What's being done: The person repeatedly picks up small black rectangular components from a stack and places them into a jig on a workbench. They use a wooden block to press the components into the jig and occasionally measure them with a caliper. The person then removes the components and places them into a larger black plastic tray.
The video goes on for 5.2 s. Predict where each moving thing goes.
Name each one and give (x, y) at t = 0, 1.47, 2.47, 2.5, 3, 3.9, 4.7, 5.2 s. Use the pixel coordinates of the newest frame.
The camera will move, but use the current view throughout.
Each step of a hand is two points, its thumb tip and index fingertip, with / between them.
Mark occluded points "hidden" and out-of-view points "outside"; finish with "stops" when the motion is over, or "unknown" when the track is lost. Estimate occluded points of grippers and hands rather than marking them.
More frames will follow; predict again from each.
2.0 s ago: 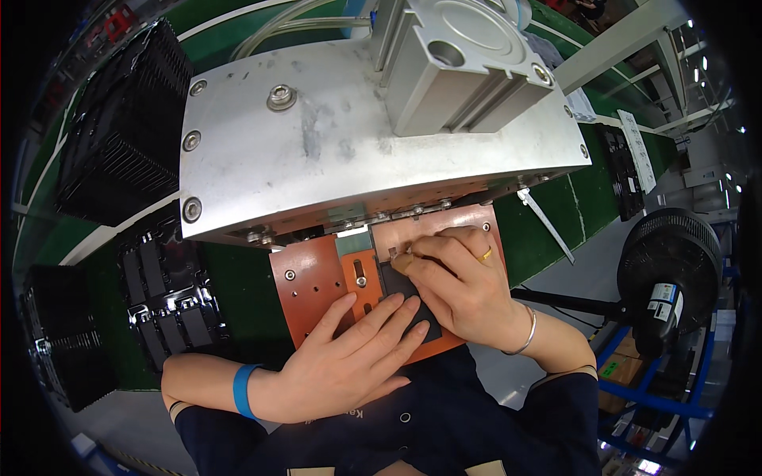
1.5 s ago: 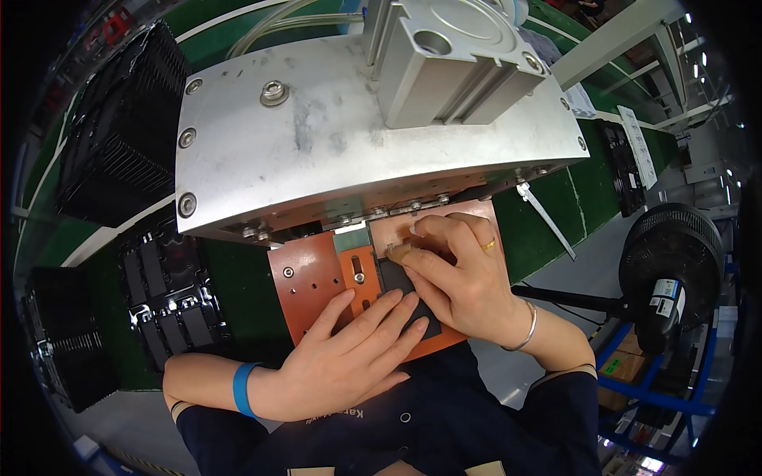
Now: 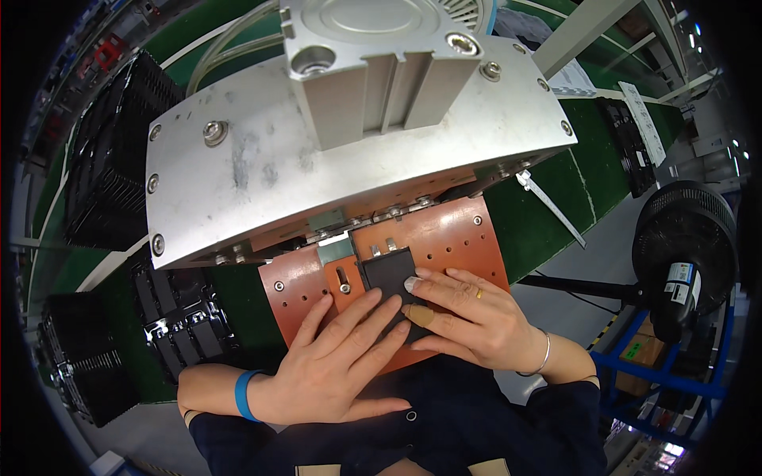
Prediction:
black rectangular battery cell: (394, 292) (390, 269) (179, 279) stops
black rectangular battery cell: (163, 289) (163, 289) (163, 289) (163, 289) (165, 288) (413, 381) (400, 290) (402, 288)
left hand: (403, 404)/(400, 326) (395, 364)/(399, 311) (177, 266)/(171, 256) (180, 264)/(172, 253) (168, 262)/(151, 265) (374, 330)/(365, 346) (413, 380)/(412, 311) (415, 384)/(417, 316)
right hand: (420, 349)/(414, 310) (433, 311)/(415, 255) (527, 256)/(500, 219) (531, 258)/(500, 219) (524, 241)/(492, 207) (436, 336)/(415, 321) (417, 258)/(395, 241) (417, 253)/(383, 242)

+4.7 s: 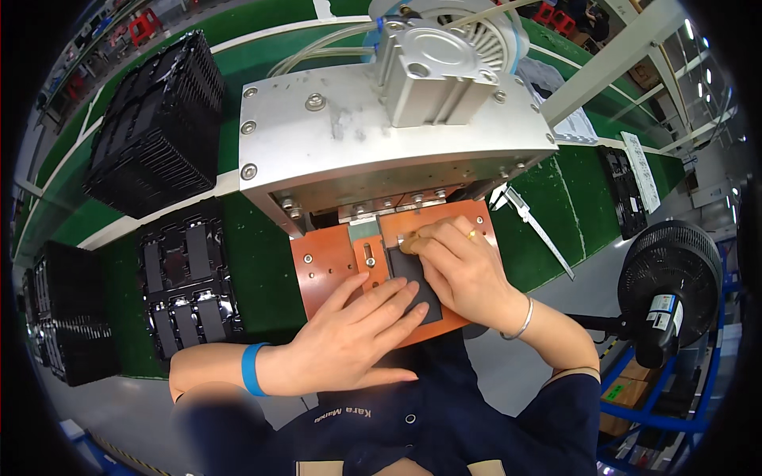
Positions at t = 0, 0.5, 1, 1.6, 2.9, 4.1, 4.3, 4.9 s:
black rectangular battery cell: (414, 286) (415, 285) (411, 282) (404, 257) (406, 269) (355, 344) (347, 355) (157, 260)
left hand: (413, 375)/(421, 308) (414, 379)/(424, 314) (402, 376)/(406, 317) (398, 360)/(404, 299) (399, 353)/(403, 304) (356, 349)/(352, 351) (345, 361)/(340, 362) (162, 253)/(163, 253)
right hand: (429, 263)/(414, 245) (430, 259)/(404, 244) (421, 343)/(423, 308) (423, 305)/(422, 278) (425, 309)/(424, 282) (378, 284)/(380, 280) (350, 301)/(351, 294) (345, 327)/(339, 320)

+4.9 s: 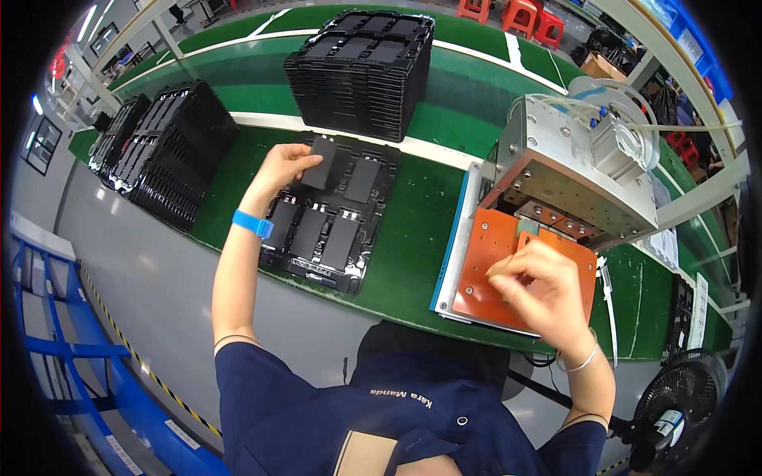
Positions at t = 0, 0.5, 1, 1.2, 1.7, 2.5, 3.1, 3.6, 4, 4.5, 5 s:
black rectangular battery cell: (319, 163) (334, 173) stops
black rectangular battery cell: (308, 233) (308, 233) (306, 234) (307, 233) (309, 229) (535, 289) (532, 293) (528, 292) (531, 279) (531, 288) (523, 285)
left hand: (324, 162)/(321, 164) (313, 228)/(290, 214) (316, 229)/(297, 212) (315, 225)/(294, 209) (311, 209)/(295, 210) (493, 357)/(529, 304) (493, 362)/(523, 314) (494, 358)/(521, 312) (493, 345)/(517, 301) (490, 352)/(513, 313) (487, 349)/(511, 305)
right hand: (498, 281)/(496, 275) (495, 304)/(492, 293) (499, 323)/(496, 310) (500, 326)/(498, 312) (510, 319)/(504, 307) (549, 283)/(554, 274) (544, 281)/(545, 256) (528, 328)/(542, 307) (528, 320)/(536, 295) (537, 279)/(535, 256) (526, 325)/(535, 298)

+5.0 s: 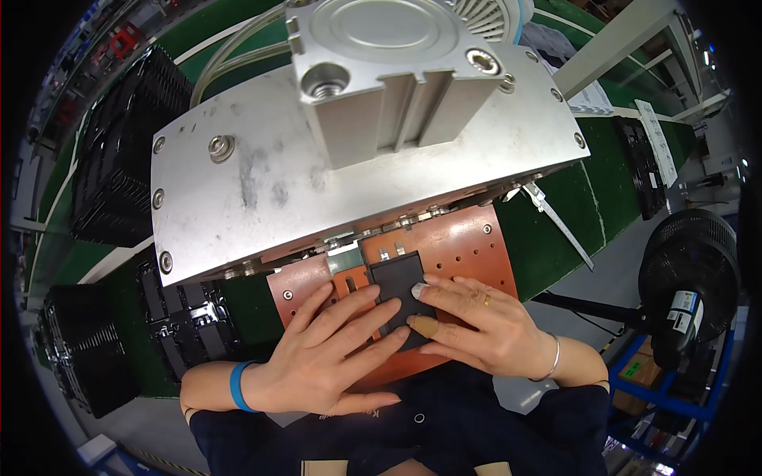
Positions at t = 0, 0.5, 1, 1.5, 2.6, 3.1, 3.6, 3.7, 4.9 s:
black rectangular battery cell: (402, 297) (402, 285) (406, 305) (401, 277) (194, 352) stops
black rectangular battery cell: (171, 355) (171, 355) (171, 355) (171, 355) (171, 355) (175, 351) (174, 356) (173, 358) (197, 265)
left hand: (394, 399)/(397, 336) (399, 390)/(401, 322) (400, 389)/(402, 326) (394, 370)/(394, 328) (187, 347)/(172, 342) (191, 348)/(173, 356) (183, 348)/(171, 351) (177, 349)/(169, 351) (170, 335)/(153, 333)
right hand: (429, 349)/(421, 318) (429, 333)/(421, 301) (431, 334)/(424, 308) (443, 304)/(438, 249) (226, 335)/(223, 332) (223, 343)/(219, 337) (215, 337)/(210, 333) (214, 337)/(210, 334) (213, 333)/(216, 328)

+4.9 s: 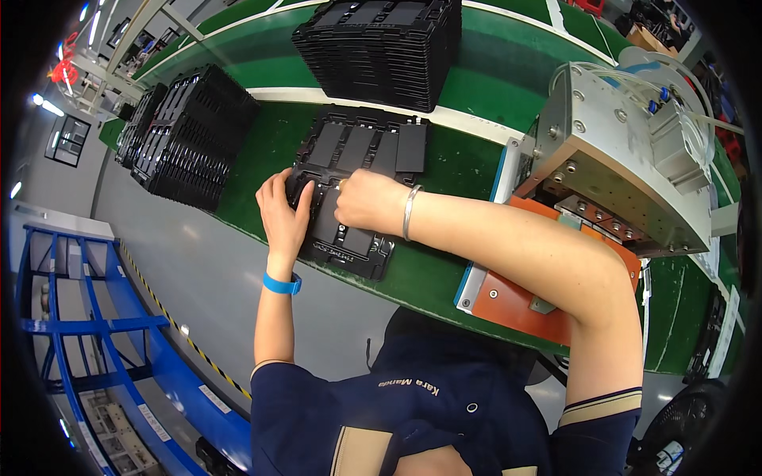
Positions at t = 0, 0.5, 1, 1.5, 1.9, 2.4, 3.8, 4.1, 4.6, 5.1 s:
black rectangular battery cell: (358, 242) (359, 230) (575, 302) (560, 304) (558, 306) (559, 305) (552, 303) (562, 273) (564, 272) (557, 290)
left hand: (311, 184)/(292, 171) (303, 187)/(288, 175) (397, 218)/(395, 183) (509, 372)/(551, 323) (508, 370)/(548, 325) (510, 365)/(550, 322) (505, 362)/(546, 320) (509, 353)/(553, 294) (523, 344)/(556, 295) (519, 354)/(546, 305)
right hand: (358, 212)/(363, 211) (371, 228)/(382, 222) (589, 309)/(590, 288) (577, 287)/(581, 265) (576, 296)/(582, 266) (591, 291)/(590, 272) (552, 345)/(572, 318) (556, 323)/(572, 298) stops

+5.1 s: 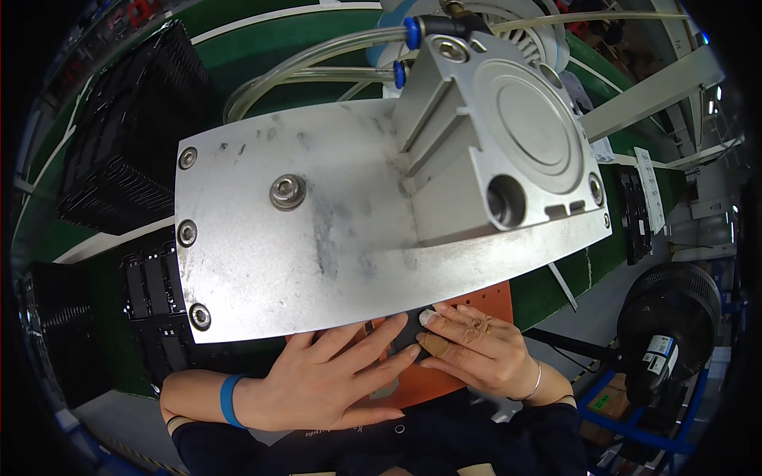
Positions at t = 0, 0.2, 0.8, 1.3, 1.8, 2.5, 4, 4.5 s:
black rectangular battery cell: (191, 273) (191, 273) (191, 273) (191, 273) (191, 273) (191, 273) (371, 387) (417, 350)
black rectangular battery cell: (411, 327) (412, 334) (411, 337) (413, 337) (410, 330) (436, 329) (155, 370) (155, 370)
left hand: (399, 418)/(403, 357) (399, 418)/(406, 358) (396, 416)/(405, 359) (397, 414)/(406, 358) (397, 410)/(403, 358) (393, 387)/(392, 357) (145, 362)/(131, 346) (401, 417)/(413, 372)
right hand: (427, 363)/(428, 337) (428, 363)/(430, 339) (429, 364)/(428, 340) (428, 365)/(429, 341) (428, 360)/(426, 341) (456, 327)/(477, 293) (393, 366)/(363, 361) (435, 315)/(421, 307)

